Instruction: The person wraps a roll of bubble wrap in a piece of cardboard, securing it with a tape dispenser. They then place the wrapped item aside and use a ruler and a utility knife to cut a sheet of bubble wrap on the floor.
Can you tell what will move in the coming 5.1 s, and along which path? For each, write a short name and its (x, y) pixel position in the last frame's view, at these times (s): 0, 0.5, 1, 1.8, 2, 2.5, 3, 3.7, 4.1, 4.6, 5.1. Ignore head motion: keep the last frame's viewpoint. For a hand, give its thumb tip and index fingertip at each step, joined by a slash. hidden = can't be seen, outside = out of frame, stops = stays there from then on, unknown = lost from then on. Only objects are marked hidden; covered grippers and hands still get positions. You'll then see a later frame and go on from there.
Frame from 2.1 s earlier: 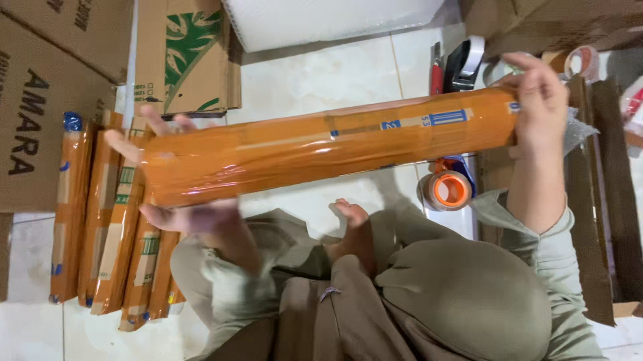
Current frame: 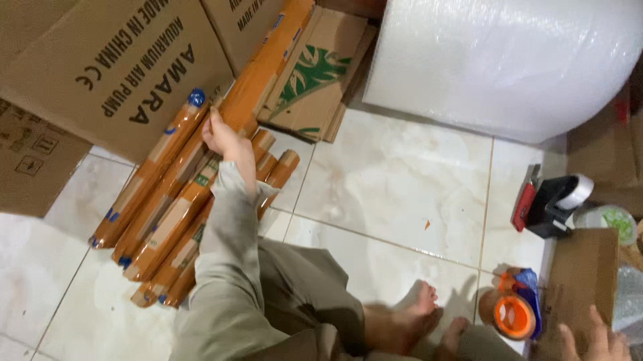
long orange-taped cardboard package: (259, 68) (261, 54) (257, 62) stops
large bubble wrap roll: (497, 60) (497, 60) (497, 60) (497, 60) (497, 60) (497, 60) (497, 60) (450, 72) (463, 73) (450, 104) (450, 104)
bubble wrap sheet: hidden hidden hidden hidden hidden hidden hidden hidden (444, 117) (444, 164) (417, 198)
orange and blue tape dispenser: (512, 306) (512, 306) (509, 296) (529, 315) stops
left hand: (213, 114)/(213, 125) (252, 81)/(234, 78) (357, 193)/(359, 177) (393, 307)/(403, 299) (393, 298)/(401, 284) (393, 154)/(385, 149) (398, 103)/(393, 113) (394, 102)/(400, 106) (395, 105)/(405, 104) (377, 218)/(380, 200) (369, 249)/(362, 239)
right hand: (561, 331)/(593, 309) (422, 301)/(418, 303) (480, 315)/(523, 290) (521, 323)/(555, 298) (585, 294)/(606, 250) (524, 168)/(531, 159) (486, 160)/(491, 151) (479, 121)/(494, 115) (501, 116)/(505, 112) (511, 226)/(512, 220) (447, 272)/(446, 264)

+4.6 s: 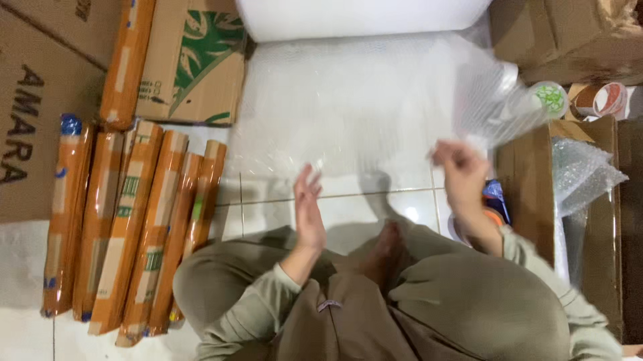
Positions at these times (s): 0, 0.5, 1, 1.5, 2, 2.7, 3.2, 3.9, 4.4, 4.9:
bubble wrap sheet: (357, 110) (357, 153) (360, 164) (364, 161) (383, 168) (384, 167) (383, 166) (385, 166) (371, 170) (352, 171)
long blue-green strip: hidden hidden hidden (584, 249) (584, 249) (584, 249) (579, 253) (564, 250) (591, 273) (594, 136)
left hand: (304, 193)/(307, 169) (325, 211)/(317, 203) (332, 216)/(315, 203) (357, 207)/(348, 185) (355, 217)/(348, 194) (354, 213)/(345, 192) (354, 213)/(345, 192) (357, 218)/(362, 198) (360, 220)/(362, 200) (363, 230)/(365, 207)
right hand: (439, 150)/(439, 145) (403, 205)/(401, 198) (407, 210)/(404, 201) (407, 224)/(405, 204) (430, 225)/(432, 206) (522, 239)/(520, 227) (560, 250)/(576, 240) (545, 249)/(565, 247) (578, 267)/(590, 268) (612, 214)/(617, 166)

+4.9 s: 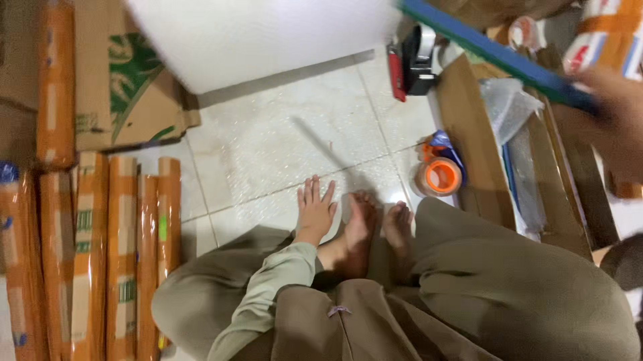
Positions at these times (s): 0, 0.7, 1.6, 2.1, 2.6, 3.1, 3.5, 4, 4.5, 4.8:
bubble wrap sheet: (306, 145) (289, 132) (304, 127) (303, 141) stops
long blue-green strip: (502, 56) (330, 111) (309, 118) (311, 125) (306, 121) (310, 130) (316, 153) (317, 160) stops
red utility knife: (396, 70) (396, 70) (396, 70) (398, 68) (397, 99) (359, 176) (363, 178) stops
left hand: (337, 207)/(334, 185) (338, 215)/(335, 193) (341, 235)/(337, 208) (332, 217)/(328, 191) (329, 180)/(318, 158) (329, 186)/(313, 166) (332, 188)/(315, 171) stops
right hand: (533, 120)/(526, 77) (331, 123)/(331, 110) (303, 117)/(308, 109) (391, 95)/(393, 81) (386, 108)/(395, 100) (366, 198)/(367, 186) stops

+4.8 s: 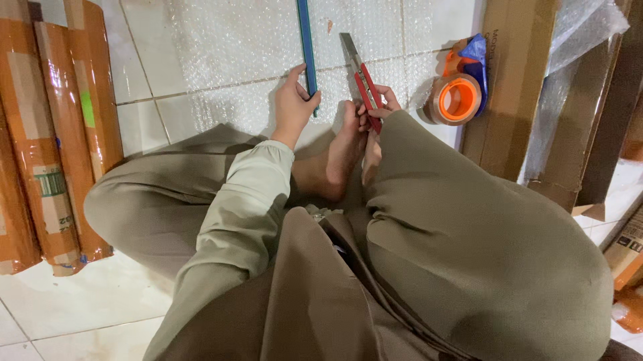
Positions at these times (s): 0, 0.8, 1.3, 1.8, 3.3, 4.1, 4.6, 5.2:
bubble wrap sheet: (299, 55) (299, 55) (300, 7) (303, 16) (308, 16) (308, 22) (302, 47) outside
long blue-green strip: (306, 48) outside stops
red utility knife: (365, 86) outside outside hidden outside outside stops
left hand: (319, 99)/(307, 71) (275, 34)/(265, 12) (320, 22)/outside outside outside outside outside (217, 89)/(211, 52)
right hand: (367, 117)/(368, 95) outside outside unknown

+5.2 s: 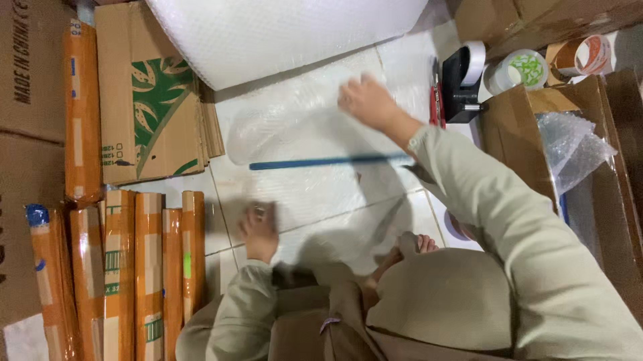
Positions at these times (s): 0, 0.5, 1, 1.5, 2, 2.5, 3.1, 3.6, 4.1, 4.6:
bubble wrap sheet: (327, 155) (332, 154) (332, 178) stops
long blue-green strip: (332, 161) (332, 161) (328, 154) (337, 160) (349, 223) (352, 224) stops
left hand: (274, 236)/(269, 210) (291, 226)/(279, 212) (345, 253)/(350, 241) (354, 246)/(353, 246) (356, 249)/(352, 251) (355, 254)/(353, 248) (357, 252)/(360, 243) (354, 249)/(355, 242) stops
right hand: (348, 111)/(343, 108) (384, 195)/(386, 173) (338, 154)/(332, 147) (347, 165)/(345, 159) (366, 224)/(361, 219) (369, 228)/(362, 221) (370, 233)/(365, 227) (366, 230)/(362, 227) (371, 229)/(364, 227) (373, 229)/(363, 226)

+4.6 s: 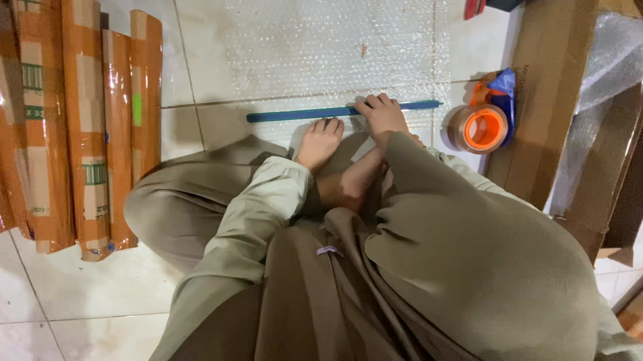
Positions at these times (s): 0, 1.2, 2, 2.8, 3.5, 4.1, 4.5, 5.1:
bubble wrap sheet: (340, 60) (340, 60) (340, 60) (340, 60) (340, 60) (340, 60) (340, 60) (347, 10)
right hand: (367, 117)/(357, 112) (366, 118)/(359, 112) (364, 117)/(358, 112) (363, 118)/(359, 110) (356, 127)/(359, 107) (356, 141)/(363, 114) (362, 146)/(360, 123) (356, 119)/(359, 114)

